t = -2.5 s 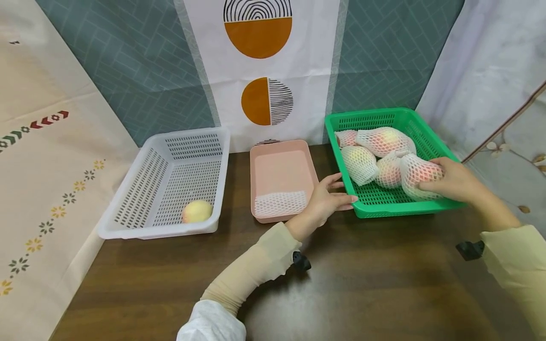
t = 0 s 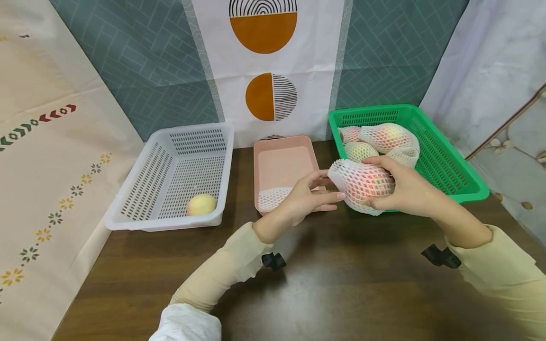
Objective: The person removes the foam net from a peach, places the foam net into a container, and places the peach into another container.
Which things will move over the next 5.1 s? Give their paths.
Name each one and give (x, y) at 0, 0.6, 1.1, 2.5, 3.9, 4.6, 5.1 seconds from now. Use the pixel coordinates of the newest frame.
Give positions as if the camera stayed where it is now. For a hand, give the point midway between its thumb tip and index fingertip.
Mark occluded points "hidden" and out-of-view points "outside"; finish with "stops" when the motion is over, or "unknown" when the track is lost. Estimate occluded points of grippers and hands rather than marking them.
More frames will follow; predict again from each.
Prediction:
red and yellow peach: (370, 185) (353, 201) (341, 225) (333, 256) (327, 258) (312, 255) (310, 251)
white foam net: (363, 186) (345, 201) (333, 226) (327, 256) (328, 256) (322, 256) (322, 252)
left hand: (339, 185) (332, 202) (321, 227) (312, 255) (307, 251) (304, 251) (300, 248)
right hand: (363, 181) (345, 198) (334, 223) (328, 254) (333, 258) (328, 263) (332, 254)

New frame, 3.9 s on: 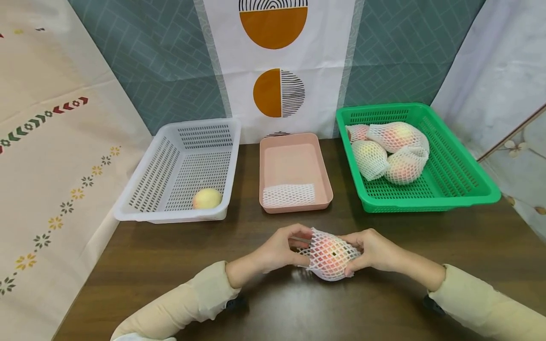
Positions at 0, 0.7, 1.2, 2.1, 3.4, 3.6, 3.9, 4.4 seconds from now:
red and yellow peach: (330, 257) (315, 253) (313, 249) (302, 231) (265, 199) (256, 195) (241, 187) (212, 169)
white foam net: (331, 255) (326, 254) (326, 251) (322, 234) (306, 199) (305, 192) (298, 182) (287, 165)
left hand: (310, 249) (307, 249) (303, 245) (293, 227) (258, 197) (249, 191) (233, 184) (204, 166)
right hand: (336, 257) (331, 262) (335, 253) (340, 231) (328, 189) (326, 182) (319, 170) (306, 154)

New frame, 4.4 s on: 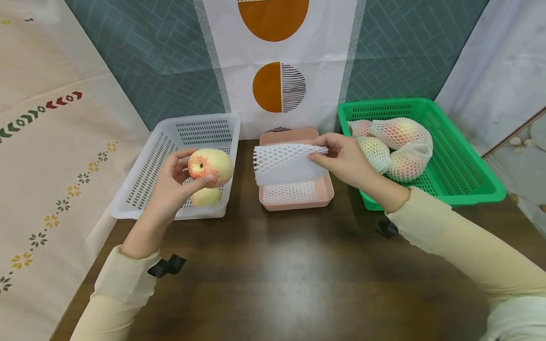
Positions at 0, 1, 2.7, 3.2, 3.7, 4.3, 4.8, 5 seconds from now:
red and yellow peach: (211, 168) (177, 174) (175, 193) stops
left hand: (203, 164) (166, 169) (165, 188) (168, 194) unknown
right hand: (308, 152) (296, 147) (300, 161) (300, 160) (297, 158) (309, 138) (320, 120) (332, 107)

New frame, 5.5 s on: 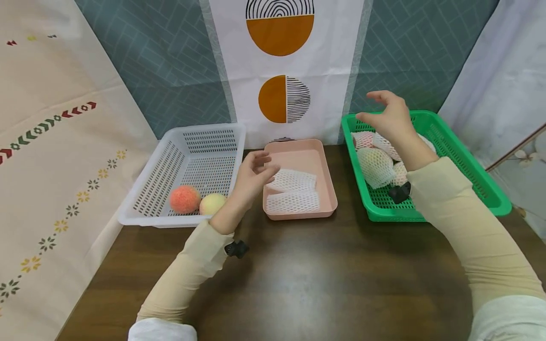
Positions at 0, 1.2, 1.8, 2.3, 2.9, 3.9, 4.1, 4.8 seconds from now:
white foam net: (385, 144) (385, 144) (385, 144) (397, 145) (398, 144) (400, 145) (400, 144) (404, 137)
left hand: (271, 160) (341, 182) (357, 191) (359, 190) stops
right hand: (360, 101) (399, 109) (401, 126) (400, 133) (401, 138) (402, 140) (403, 139) (407, 133)

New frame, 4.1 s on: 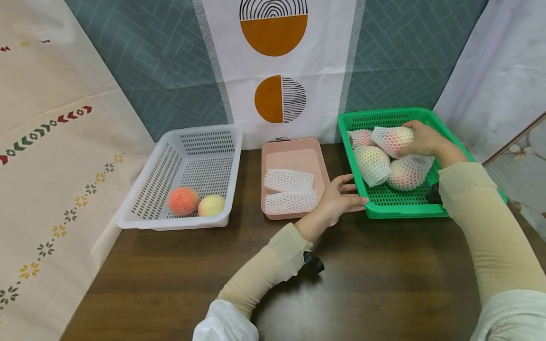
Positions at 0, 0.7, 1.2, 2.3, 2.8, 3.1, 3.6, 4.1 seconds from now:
pale yellow peach with pink blush: (400, 140) (404, 134) (402, 132) (387, 134) (379, 145) (375, 153) (365, 167) (354, 178)
white foam net: (393, 141) (397, 134) (395, 132) (378, 134) (370, 145) (366, 153) (356, 167) (347, 178)
left hand: (360, 186) (359, 186) (359, 186) (343, 175) (335, 165) (334, 163) (335, 167) (335, 178)
right hand: (398, 136) (403, 130) (400, 126) (380, 132) (373, 144) (369, 150) (359, 163) (346, 176)

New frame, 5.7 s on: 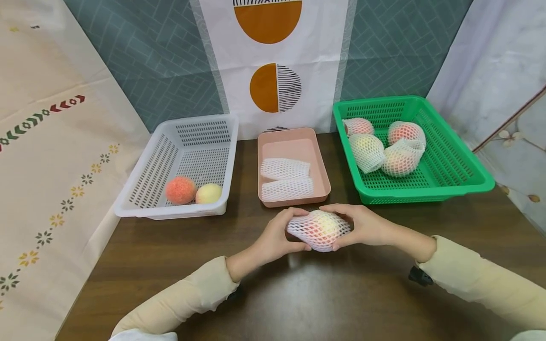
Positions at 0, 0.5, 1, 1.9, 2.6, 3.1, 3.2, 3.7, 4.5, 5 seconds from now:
pale yellow peach with pink blush: (323, 229) (325, 240) (326, 241) (321, 247) (312, 250) (310, 249) (310, 249) (304, 234) (292, 216) (277, 198)
white foam net: (319, 229) (322, 240) (323, 241) (322, 247) (318, 252) (319, 252) (319, 252) (317, 235) (312, 217) (310, 200)
left hand: (307, 231) (309, 241) (291, 232) (301, 240) (303, 247) (302, 249) (302, 248) (295, 234) (284, 217) (271, 200)
right hand: (324, 228) (328, 239) (332, 241) (335, 245) (338, 253) (332, 253) (332, 252) (332, 235) (338, 213) (337, 193)

